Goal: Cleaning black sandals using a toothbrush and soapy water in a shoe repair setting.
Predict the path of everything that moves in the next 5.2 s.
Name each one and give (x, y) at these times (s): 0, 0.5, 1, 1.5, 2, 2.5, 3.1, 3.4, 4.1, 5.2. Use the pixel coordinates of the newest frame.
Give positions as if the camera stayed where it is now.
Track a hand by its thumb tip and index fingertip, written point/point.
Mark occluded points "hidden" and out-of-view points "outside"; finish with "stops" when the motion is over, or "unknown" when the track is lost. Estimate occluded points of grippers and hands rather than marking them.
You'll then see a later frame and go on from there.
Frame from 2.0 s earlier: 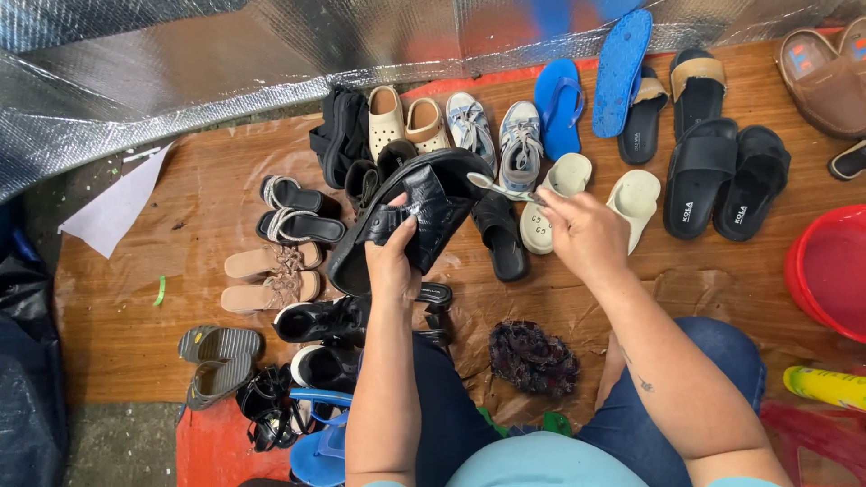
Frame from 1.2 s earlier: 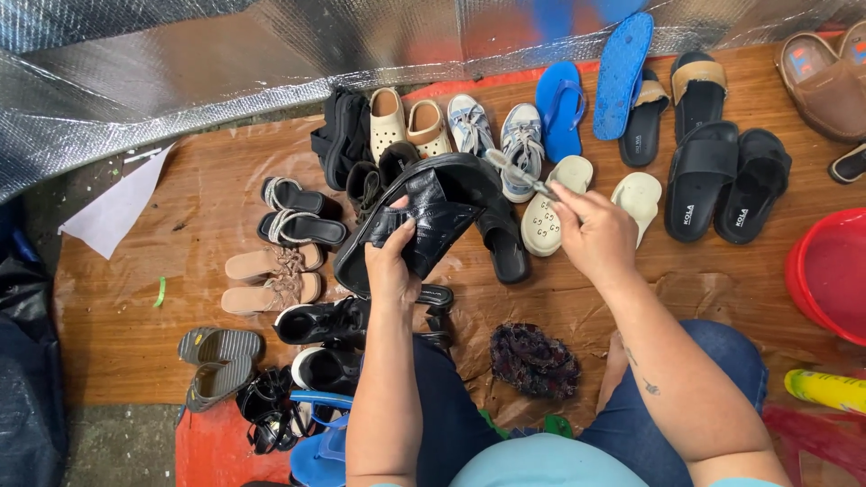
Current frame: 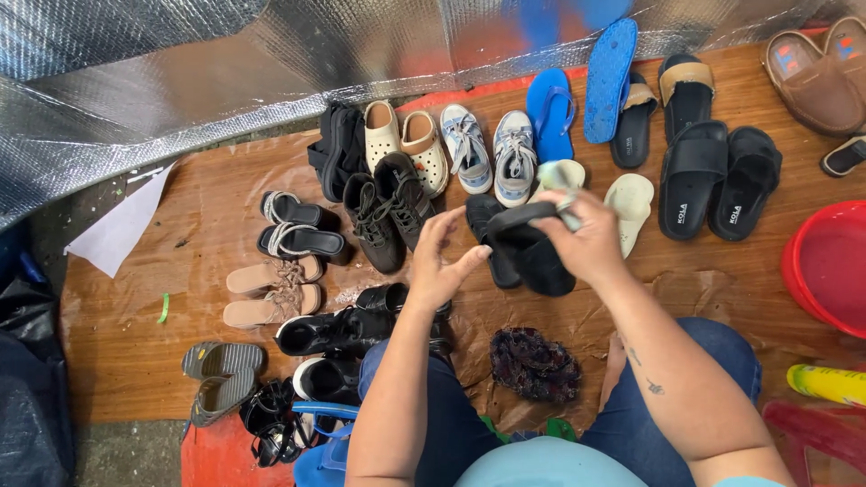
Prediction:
glossy black cross-strap sandal: (530, 246) (454, 236) (450, 232) (449, 233) (453, 244) (462, 271) (467, 278) (461, 270) (459, 253) (481, 204)
white and gray toothbrush: (563, 200) (462, 239) (490, 201) (484, 209) (461, 242) (516, 180) (513, 181) (512, 180) (487, 216) (549, 186)
left hand: (491, 249)/(468, 213) (438, 224)/(425, 211) (432, 226)/(422, 212) (436, 229)/(426, 215) (427, 224)/(415, 212) (432, 226)/(423, 216) (438, 227)/(428, 219) (426, 223)/(416, 216) (426, 222)/(414, 217) (372, 213)/(408, 192)
right hand: (534, 213)/(542, 191) (503, 252)/(494, 238) (509, 246)/(502, 236) (516, 244)/(507, 232) (505, 246)/(497, 244) (545, 214)/(537, 200) (536, 215)/(530, 204) (534, 212)/(528, 201) (509, 242)/(510, 235) (513, 243)/(503, 243)

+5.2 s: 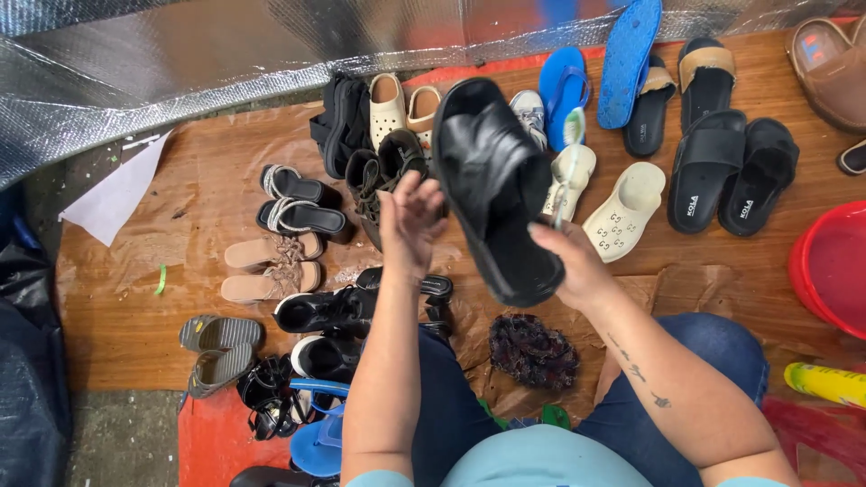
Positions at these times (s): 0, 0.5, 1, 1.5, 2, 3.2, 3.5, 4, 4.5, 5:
glossy black cross-strap sandal: (494, 189) (444, 197) (448, 193) (468, 203) (415, 202) (446, 207) (446, 211) (444, 207) (484, 208) (454, 205)
white and gray toothbrush: (567, 173) (509, 172) (461, 229) (523, 225) (458, 266) (484, 222) (477, 231) (460, 234) (463, 243) (467, 253)
left hand: (380, 194)/(417, 174) (393, 201)/(433, 177) (440, 211)/(434, 190) (464, 223)/(457, 196) (381, 204)/(409, 181) (415, 201)/(431, 194) (424, 199)/(446, 196) (437, 217)/(444, 218) (476, 237)/(465, 218) (456, 227)/(444, 208)
right hand: (525, 232)/(515, 231) (519, 231)/(518, 210) (502, 265)/(487, 253) (516, 249)/(507, 250) (493, 285)/(473, 276) (525, 258)/(498, 241) (510, 267)/(492, 261) (500, 269)/(485, 271) (516, 252)/(511, 257) (508, 259)/(495, 262)

